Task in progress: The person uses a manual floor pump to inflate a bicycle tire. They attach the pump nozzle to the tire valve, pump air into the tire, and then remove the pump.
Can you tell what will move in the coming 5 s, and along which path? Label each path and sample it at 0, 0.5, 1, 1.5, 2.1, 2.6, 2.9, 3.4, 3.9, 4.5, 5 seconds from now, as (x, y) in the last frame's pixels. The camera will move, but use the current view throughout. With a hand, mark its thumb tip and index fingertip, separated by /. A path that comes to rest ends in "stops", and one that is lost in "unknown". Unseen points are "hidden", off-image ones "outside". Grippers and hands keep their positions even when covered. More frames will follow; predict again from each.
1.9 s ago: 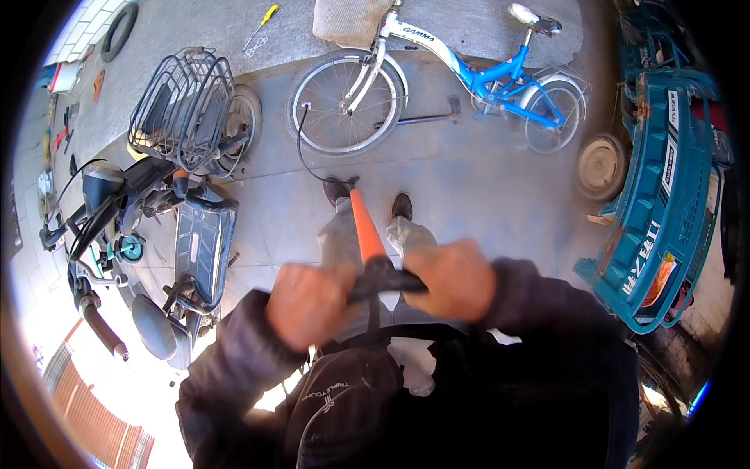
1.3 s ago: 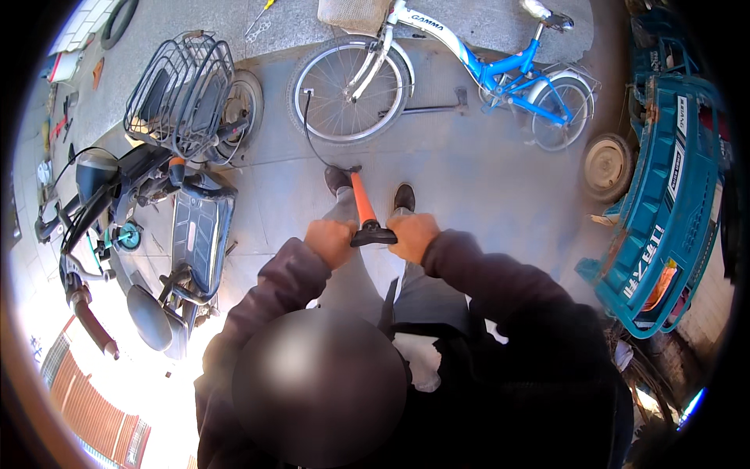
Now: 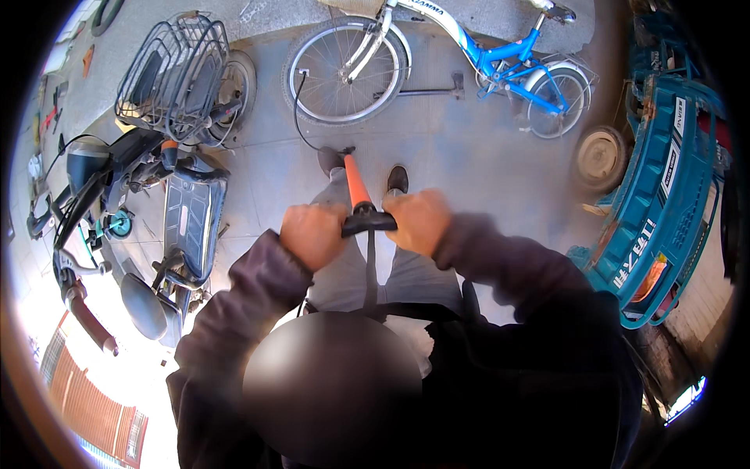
orange floor pump with black handle and hose: (359, 191) (357, 189) (353, 184) (362, 189) (349, 171) (377, 218) (353, 173) (372, 191) (351, 174) (379, 208) (348, 168)
left hand: (343, 231)/(334, 227) (345, 220)/(340, 216) (342, 216)/(335, 215) (345, 233)/(337, 225) (336, 205)/(330, 203) (361, 283)/(330, 277) (343, 205)/(333, 203) (357, 241)/(340, 229) (337, 202)/(331, 200) (366, 272)/(343, 256) (337, 194)/(334, 193)
right hand: (391, 229)/(398, 219) (386, 215)/(386, 209) (382, 215)/(386, 204) (396, 225)/(400, 216) (369, 199)/(372, 194) (427, 263)/(439, 242) (378, 201)/(381, 193) (408, 230)/(413, 217) (370, 199)/(375, 187) (432, 262)/(451, 239) (369, 190)/(373, 183)

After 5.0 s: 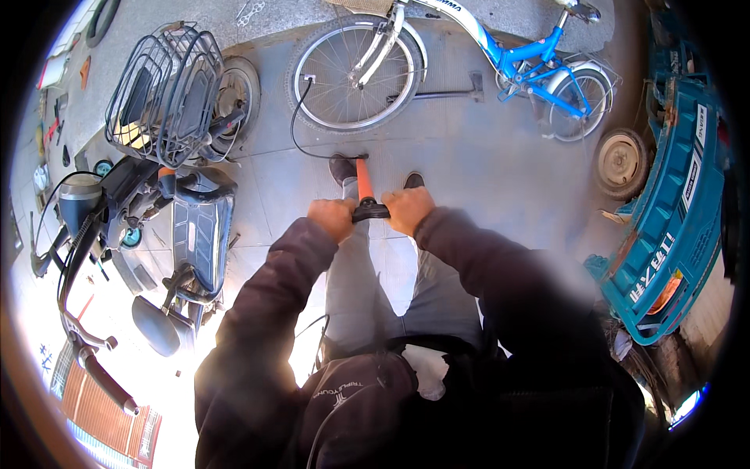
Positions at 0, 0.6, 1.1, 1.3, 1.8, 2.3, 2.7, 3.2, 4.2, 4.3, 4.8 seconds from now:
orange floor pump with black handle and hose: (364, 188) (388, 228) (368, 207) (378, 233) (375, 199) (371, 209) (397, 286) (369, 225) (373, 210) (381, 235) (370, 219)
left hand: (354, 216)/(349, 214) (363, 269)/(350, 264) (357, 238)/(352, 236) (361, 278)/(347, 275) (364, 226)/(359, 224) (358, 243)/(354, 239) (385, 327)/(368, 317) (355, 260)/(347, 254) (368, 244)/(360, 239) (380, 276)/(365, 264) (357, 253)/(348, 250)
right hand: (388, 212)/(392, 204) (421, 267)/(430, 252) (393, 238)/(397, 229) (421, 271)/(427, 258) (405, 224)/(410, 216) (395, 234)/(393, 230) (436, 309)/(442, 296) (401, 253)/(403, 249) (404, 234)/(401, 229) (421, 261)/(421, 251) (404, 248)/(406, 242)

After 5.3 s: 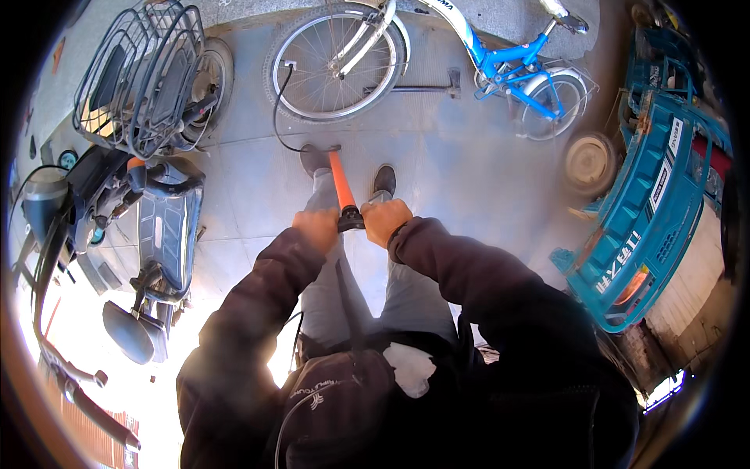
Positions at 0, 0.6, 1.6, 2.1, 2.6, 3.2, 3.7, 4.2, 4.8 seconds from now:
orange floor pump with black handle and hose: (345, 191) (424, 296) (342, 176) (391, 241) (368, 231) (344, 190) (409, 324) (352, 219) (343, 181)
left hand: (332, 227)/(330, 226) (386, 344)/(369, 343) (317, 204)/(312, 203) (366, 284)/(354, 276) (340, 266)/(332, 265) (327, 215)/(324, 212) (383, 377)/(362, 386) (338, 249)/(330, 248) (327, 202)/(326, 200)
right hand: (370, 223)/(373, 219) (438, 322)/(441, 311) (357, 201)/(358, 201) (416, 271)/(417, 263) (398, 260)/(399, 254) (370, 214)/(369, 211) (447, 354)/(460, 338) (392, 244)/(393, 242) (371, 198)/(374, 197)

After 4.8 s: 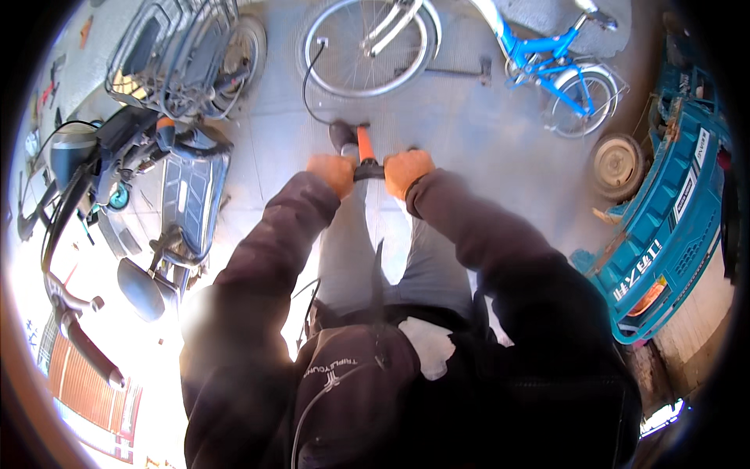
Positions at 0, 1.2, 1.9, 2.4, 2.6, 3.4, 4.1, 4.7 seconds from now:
orange floor pump with black handle and hose: (366, 150) (366, 154) (377, 193) (377, 188) (363, 161) (376, 164) (372, 185) (362, 147)
left hand: (348, 169)/(348, 168) (355, 182)/(347, 179) (368, 233)/(356, 224) (357, 221)/(346, 216) (345, 199)/(335, 194) (355, 199)/(349, 194) (343, 216)/(331, 210) (346, 171)/(340, 171)
right hand: (392, 168)/(395, 168) (398, 177)/(401, 174) (412, 220)/(414, 215) (417, 222)/(424, 213) (392, 198)/(399, 190) (393, 199)/(395, 192) (396, 220)/(404, 207) (382, 176)/(389, 169)

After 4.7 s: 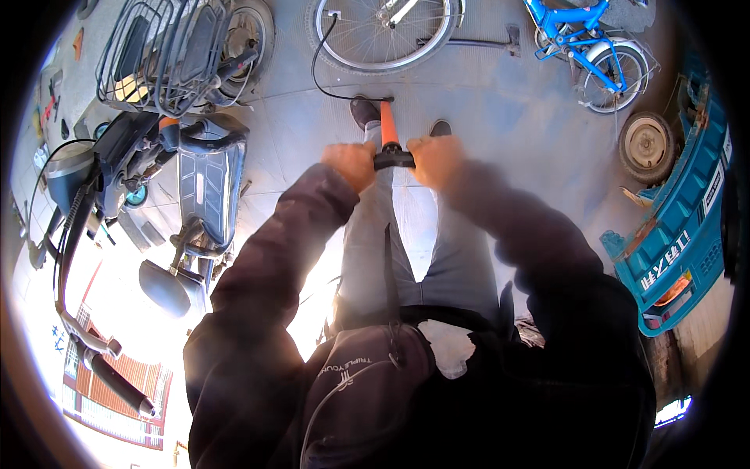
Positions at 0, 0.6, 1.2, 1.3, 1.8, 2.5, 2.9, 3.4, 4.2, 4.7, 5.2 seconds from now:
orange floor pump with black handle and hose: (389, 131) (435, 197) (391, 146) (390, 139) (386, 116) (424, 71) (416, 8) (405, 29) (407, 16) stops
left hand: (374, 158)/(367, 158) (415, 270)/(401, 253) (367, 185)/(359, 184) (368, 175)/(360, 173) (366, 143)/(361, 141) (424, 80)/(408, 69) outside (301, 30)/(302, 34) (313, 39)/(302, 24) (320, 32)/(306, 25) (321, 31)/(308, 25)
right hand: (413, 162)/(420, 154) (480, 254)/(487, 240) (429, 184)/(432, 175) (427, 174)/(428, 166) (413, 133)/(414, 129) (477, 84)/(475, 69) outside outside (356, 30)/(362, 21) (339, 35)/(343, 26) (345, 24)/(345, 24)

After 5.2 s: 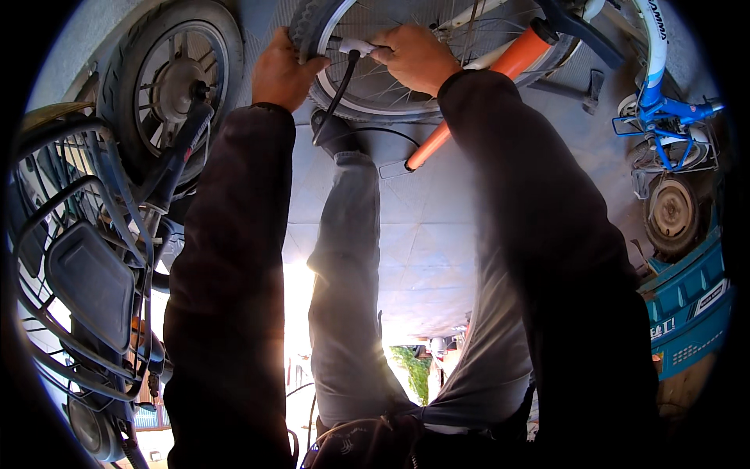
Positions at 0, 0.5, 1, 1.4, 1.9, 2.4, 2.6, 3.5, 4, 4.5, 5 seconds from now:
orange floor pump with black handle and hose: (498, 70) (496, 79) (480, 82) (482, 82) (485, 83) (472, 78) (468, 83) (502, 78) stops
left hand: (327, 60)/(301, 44) (324, 60)/(299, 41) (294, 10)/(295, 7) (310, 15)/(306, 12) (315, 2)/(324, 0) outside (243, 10)/(258, 18) (410, 183)/(412, 192) (441, 173)/(441, 178) (453, 165)/(455, 169) (436, 172)/(434, 164)
right hand: (375, 51)/(373, 46) (423, 87)/(424, 91) (453, 238)/(455, 239) (450, 236)/(452, 237) (444, 232)/(448, 235) (440, 223)/(442, 224) (450, 211)/(451, 211) (661, 49)/(662, 49) (662, 44)/(660, 42) (574, 94)/(566, 82) (368, 43)/(362, 46)

